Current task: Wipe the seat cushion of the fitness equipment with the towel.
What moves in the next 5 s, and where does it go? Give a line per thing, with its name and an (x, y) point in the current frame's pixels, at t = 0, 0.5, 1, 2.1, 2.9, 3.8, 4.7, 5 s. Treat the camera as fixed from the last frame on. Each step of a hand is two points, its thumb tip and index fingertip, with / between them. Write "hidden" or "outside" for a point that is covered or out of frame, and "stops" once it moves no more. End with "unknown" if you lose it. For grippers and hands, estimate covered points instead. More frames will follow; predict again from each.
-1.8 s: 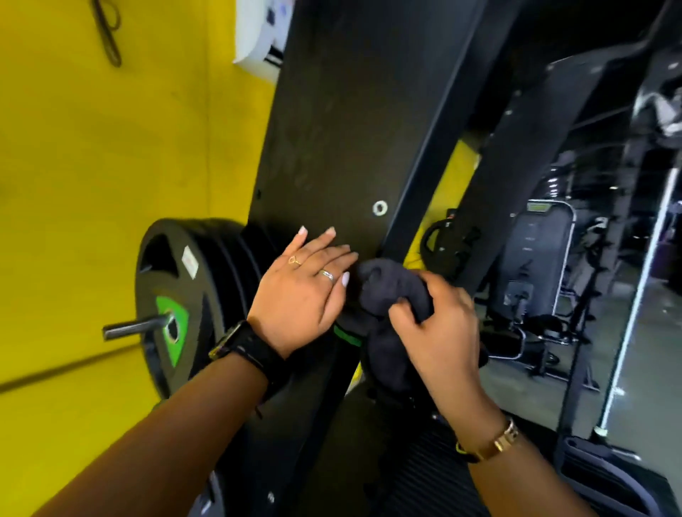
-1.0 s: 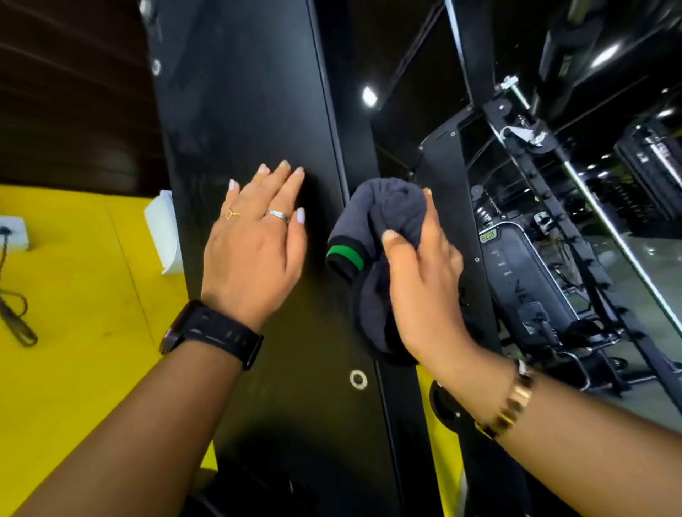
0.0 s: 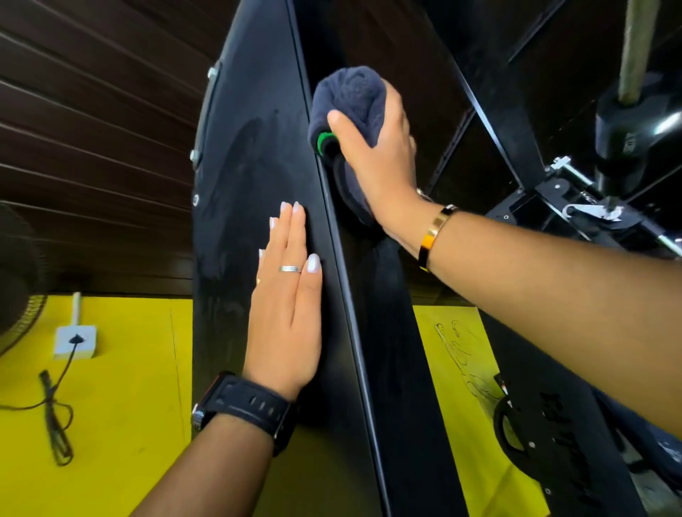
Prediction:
dark grey towel with green trim: (347, 133) (409, 387) (362, 177) outside outside outside outside outside
left hand: (311, 255)/(296, 202) (311, 259)/(292, 207) (313, 271)/(305, 225) (422, 489)/(449, 444) outside/(441, 513) outside outside outside
right hand: (332, 112)/(372, 77) (384, 402)/(431, 312) (350, 166)/(379, 137) outside/(508, 480) outside outside outside outside

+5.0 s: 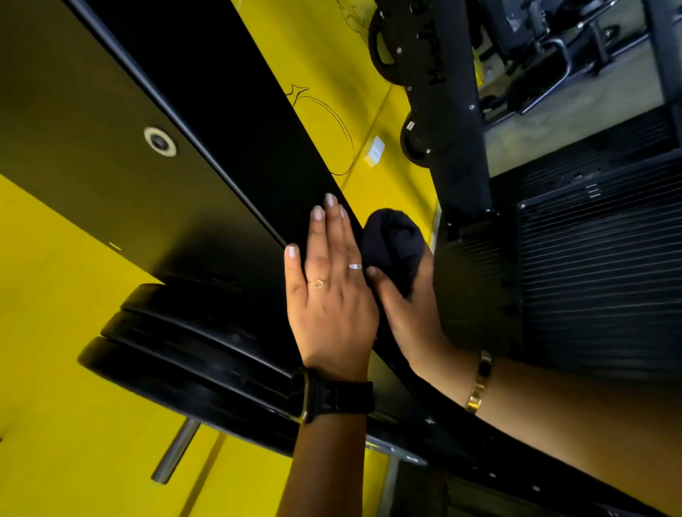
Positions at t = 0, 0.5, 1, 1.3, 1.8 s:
dark grey towel with green trim: (392, 254) (421, 304) (432, 325) (424, 298) (440, 336)
left hand: (355, 259)/(341, 203) (372, 300)/(361, 251) (392, 331)/(380, 290) (406, 328)/(381, 290) (405, 349)/(399, 308)
right hand: (368, 269)/(398, 229) (406, 294)/(412, 276) (421, 326)/(439, 308) (416, 302)/(426, 283) (431, 335)/(442, 319)

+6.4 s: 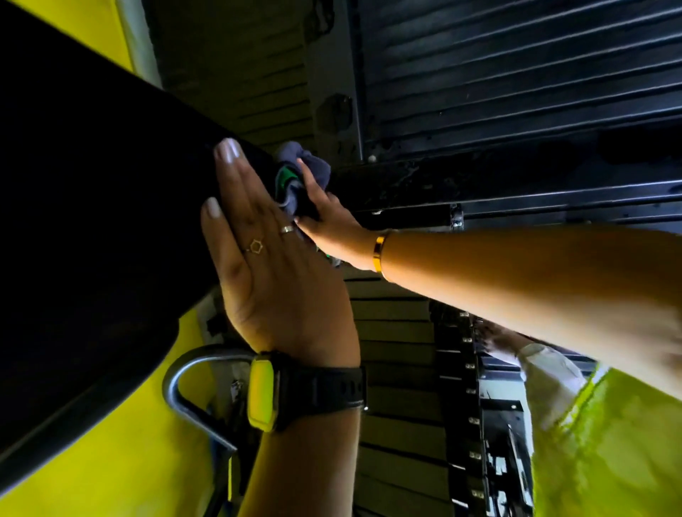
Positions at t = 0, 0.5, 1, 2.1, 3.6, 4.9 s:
dark grey towel with green trim: (300, 183) (304, 195) (242, 132) hidden hidden hidden
right hand: (297, 220)/(299, 161) (304, 227)/(304, 180) (238, 220)/(242, 94) unknown

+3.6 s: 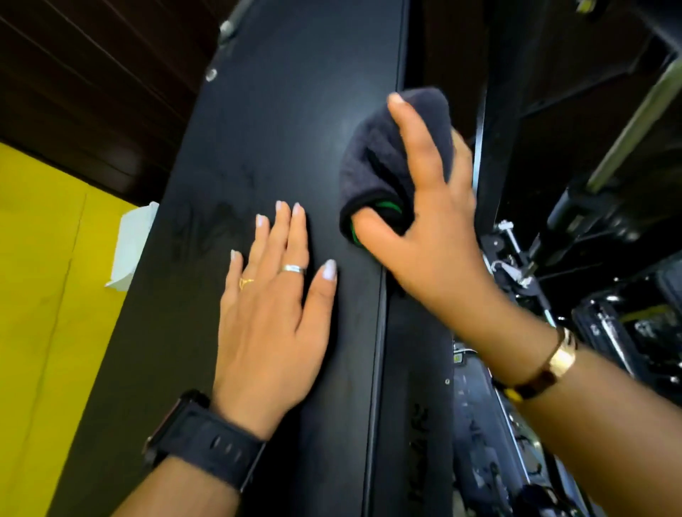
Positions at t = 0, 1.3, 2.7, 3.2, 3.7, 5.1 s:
dark grey towel with green trim: (394, 165) (317, 94) (399, 367) (401, 172) (356, 223) (219, 234)
left hand: (327, 266)/(297, 197) (287, 281)/(246, 248) (311, 284)/(310, 229) (301, 284)/(306, 229) (287, 305)/(271, 253) (243, 471)/(181, 417)
right hand: (356, 211)/(393, 93) (272, 139)/(239, 76) (357, 432)/(438, 344) (384, 211)/(423, 117) (339, 287)/(313, 204) (190, 282)/(163, 246)

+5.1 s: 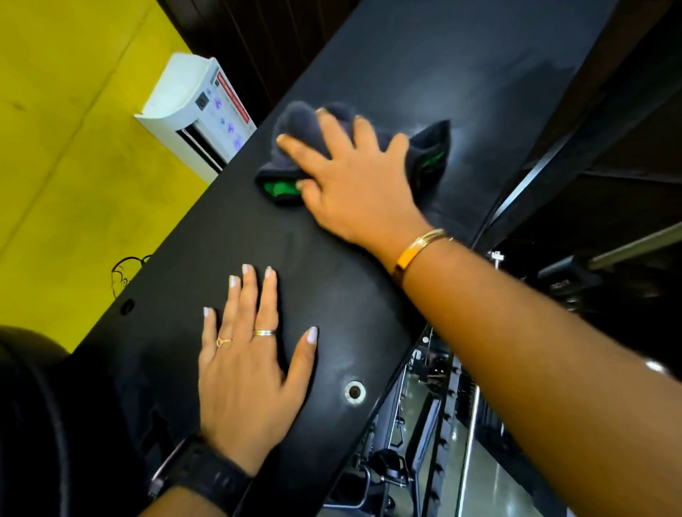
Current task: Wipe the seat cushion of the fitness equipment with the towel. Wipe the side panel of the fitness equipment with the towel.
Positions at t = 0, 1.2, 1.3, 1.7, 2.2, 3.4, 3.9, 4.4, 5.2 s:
dark grey towel with green trim: (346, 152) outside outside outside hidden hidden hidden hidden hidden
left hand: (305, 329)/(262, 274) outside/(205, 499) outside outside outside unknown
right hand: (308, 178)/(295, 136) outside/(289, 461) outside/(329, 491) outside unknown

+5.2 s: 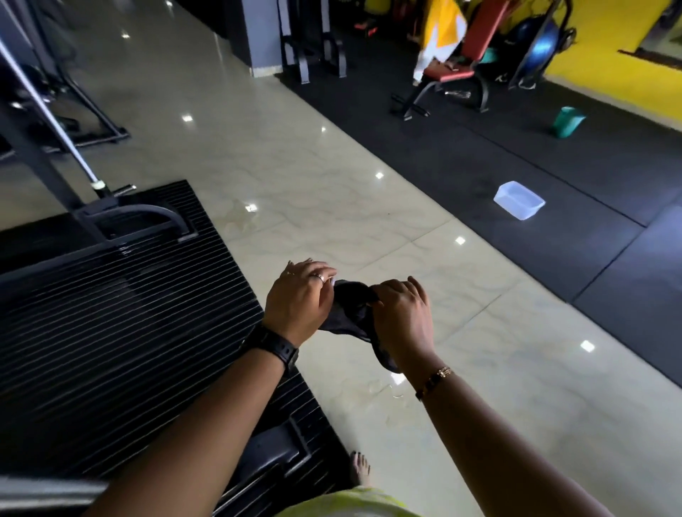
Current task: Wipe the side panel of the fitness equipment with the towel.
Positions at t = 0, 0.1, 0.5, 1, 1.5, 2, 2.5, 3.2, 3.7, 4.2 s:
dark grey towel with green trim: (355, 312) (351, 296) (343, 264) (303, 222) (190, 162) (97, 144) (14, 134) outside outside outside
left hand: (328, 278)/(329, 278) (323, 268)/(325, 268) (312, 243)/(312, 240) (276, 204)/(276, 203) (168, 151)/(172, 159) (64, 133)/(58, 133) outside outside outside outside
right hand: (379, 309)/(372, 306) (379, 295)/(370, 293) (369, 256)/(362, 259) (325, 205)/(317, 214) (202, 152)/(199, 161) (109, 130)/(101, 131) (21, 120)/(10, 119) outside outside outside

